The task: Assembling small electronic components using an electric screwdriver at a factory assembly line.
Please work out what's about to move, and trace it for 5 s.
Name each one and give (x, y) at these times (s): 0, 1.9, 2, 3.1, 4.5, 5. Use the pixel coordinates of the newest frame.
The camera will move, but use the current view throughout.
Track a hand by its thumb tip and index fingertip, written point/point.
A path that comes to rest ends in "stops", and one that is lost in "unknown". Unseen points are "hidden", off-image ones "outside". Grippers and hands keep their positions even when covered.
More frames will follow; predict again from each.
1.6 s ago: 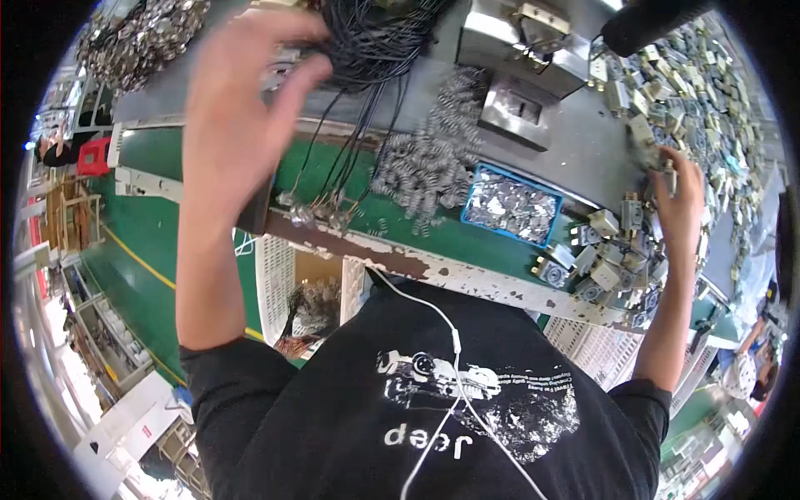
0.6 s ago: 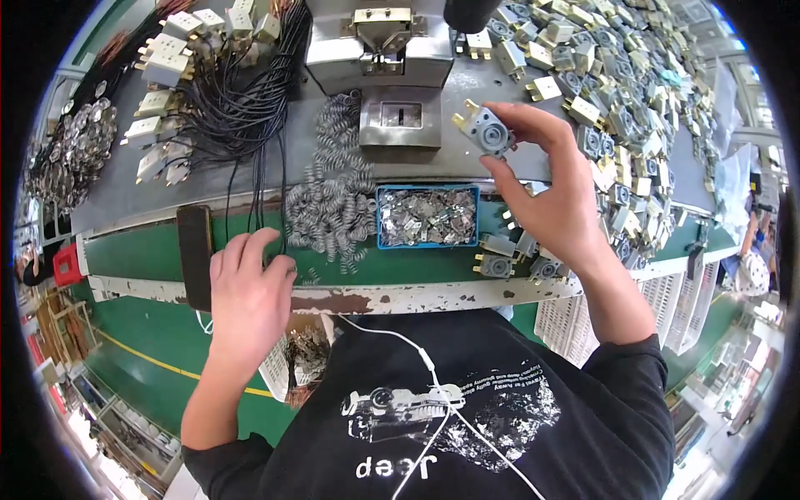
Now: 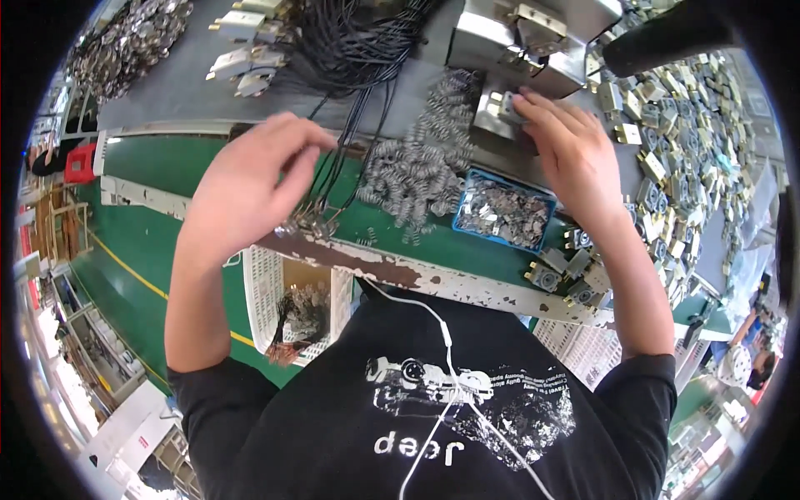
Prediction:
metal disc with black wire: hidden (440, 225) (440, 224) (445, 197) (568, 187) (588, 136)
left hand: (311, 158)/(318, 147) (360, 200)/(349, 196) (360, 201)/(349, 197) (329, 179)/(329, 162) (511, 112)/(508, 103) (498, 128)/(511, 113)
right hand: (532, 128)/(518, 101) (434, 224)/(413, 189) (430, 226)/(409, 190) (410, 229)/(401, 211) (546, 202)/(557, 166) (568, 147)/(575, 107)

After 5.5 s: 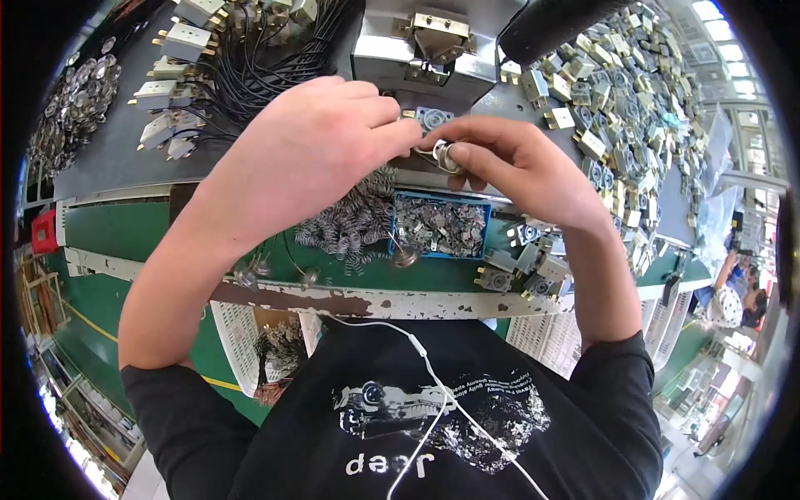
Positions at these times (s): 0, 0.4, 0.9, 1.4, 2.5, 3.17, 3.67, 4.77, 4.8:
metal disc with black wire: (446, 155) (464, 144) (449, 148) (436, 158) (431, 125) (438, 129) stops
black electric screwdriver: (556, 22) (556, 22) (556, 22) (556, 22) (572, 13) outside outside outside (608, 7)
left hand: (381, 150)/(393, 136) (426, 166)/(407, 151) (418, 164)/(402, 143) (410, 172)/(432, 133) (415, 134)/(435, 111) stops
right hand: (453, 149)/(428, 141) (460, 163)/(460, 120) (453, 157)/(445, 122) (485, 158)/(486, 100) unknown

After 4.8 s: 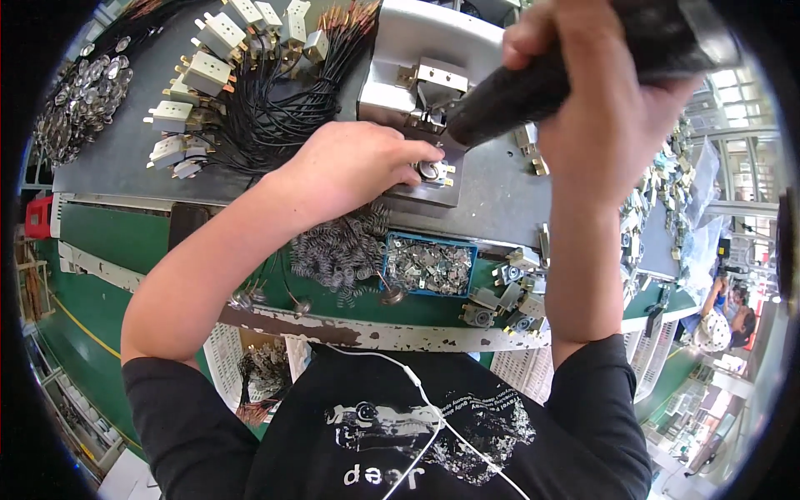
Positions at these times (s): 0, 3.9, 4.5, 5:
black electric screwdriver: (594, 62) (613, 61) (600, 43) (573, 18)
left hand: (408, 181)/(429, 157) (404, 272)/(418, 267) (404, 277)/(427, 262) (403, 278)/(424, 264)

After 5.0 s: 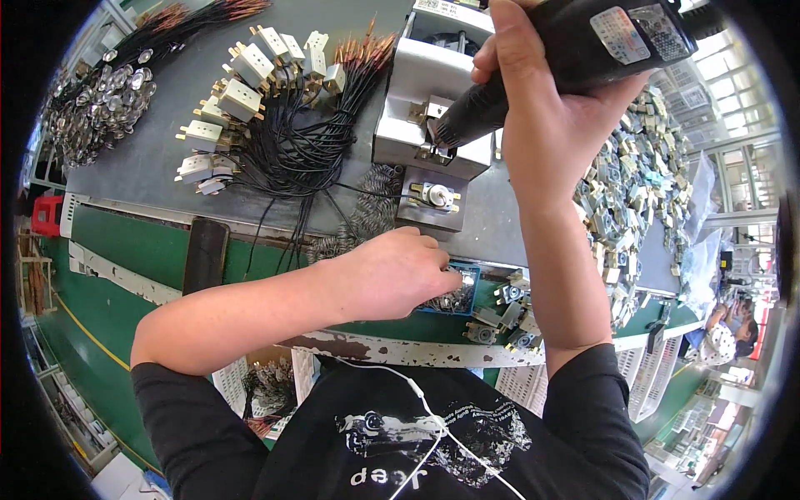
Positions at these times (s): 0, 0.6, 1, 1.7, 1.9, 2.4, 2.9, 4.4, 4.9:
grey thermostat body with brass tabs: hidden hidden hidden hidden hidden hidden hidden (545, 204) (475, 237)
black electric screwdriver: (569, 60) (503, 126) (501, 90) (466, 82) (441, 73) (437, 152) (461, 117) (527, 83) (527, 83)
left hand: (415, 295)/(435, 283) (419, 209)/(414, 199) (406, 205)/(407, 198) (399, 210)/(405, 204) (402, 208)/(406, 203) (409, 203)/(394, 185) (416, 201)/(401, 184) (332, 153)/(338, 138) (361, 187)/(361, 178)
right hand: (493, 9)/outside (506, 52)/outside (461, 35)/outside (428, 47)/outside (419, 44)/outside (417, 84)/outside (424, 85)/(493, 14) (539, 226)/(537, 188) (485, 242)/(477, 193)

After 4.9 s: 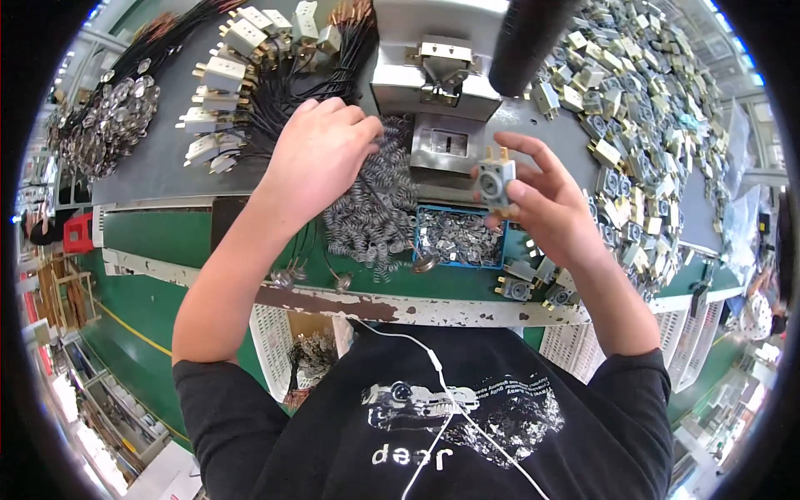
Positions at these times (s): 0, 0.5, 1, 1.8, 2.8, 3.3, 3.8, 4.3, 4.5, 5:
grey thermostat body with brass tabs: (495, 182) (489, 177) (483, 143) (446, 141) (454, 143) stops
metal disc with black wire: (425, 264) (425, 264) (425, 264) (425, 264) (451, 243) (500, 197) (507, 201) (512, 177) (488, 172) (488, 154)
small coil spring: hidden (374, 127) (330, 89) (301, 89) hidden hidden hidden hidden hidden hidden
left hand: (371, 145)/(370, 135) (371, 136)/(377, 120) (335, 101)/(335, 81) (299, 98)/(318, 72) (345, 126)/(348, 113) (437, 140)/(444, 128) (439, 146)/(443, 139) (427, 187)/(434, 169) (416, 174)/(425, 159) (430, 172)/(433, 158)
right hand: (505, 187)/(493, 136) (509, 167)/(478, 123) (489, 159)/(490, 112) (467, 160)/(455, 125) (444, 227)/(412, 233) (473, 210)/(461, 174) (483, 224)/(487, 174) (490, 195)/(494, 158) (489, 169)/(469, 147) (496, 155)/(478, 134)

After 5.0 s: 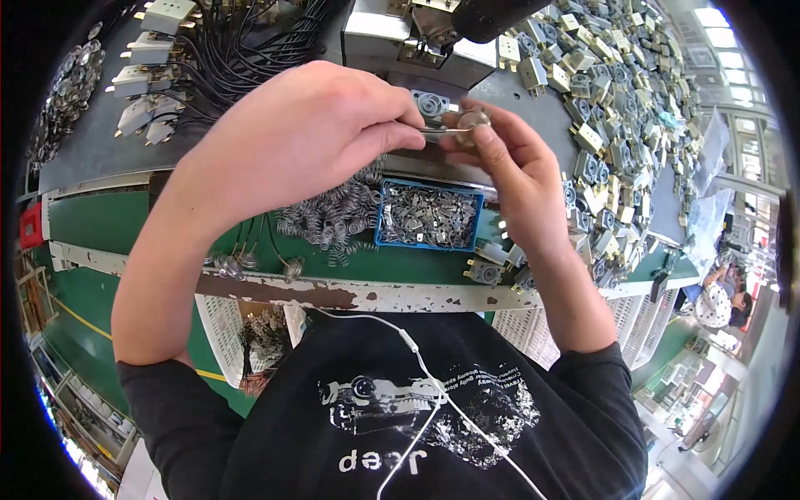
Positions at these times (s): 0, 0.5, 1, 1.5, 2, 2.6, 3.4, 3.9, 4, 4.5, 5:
metal disc with black wire: (472, 126) (431, 153) (422, 165) (435, 94) (417, 110) (422, 110) (421, 112) (427, 109) stops
black electric screwdriver: (494, 16) (494, 16) (494, 16) (494, 16) outside outside outside (636, 13) (633, 23) (621, 13) (615, 12)
left hand: (400, 143)/(404, 126) (380, 159)/(381, 140) (391, 175)/(383, 149) (412, 117)/(430, 83) (396, 118)/(418, 93) (401, 119)/(422, 96) (392, 116)/(418, 99) (406, 122)/(423, 95) (402, 122)/(419, 95) (401, 121)/(415, 93) (408, 118)/(423, 93)
right hand: (478, 128)/(455, 102) (437, 149)/(412, 139) (426, 176)/(411, 147) (550, 100)/(542, 54) unknown

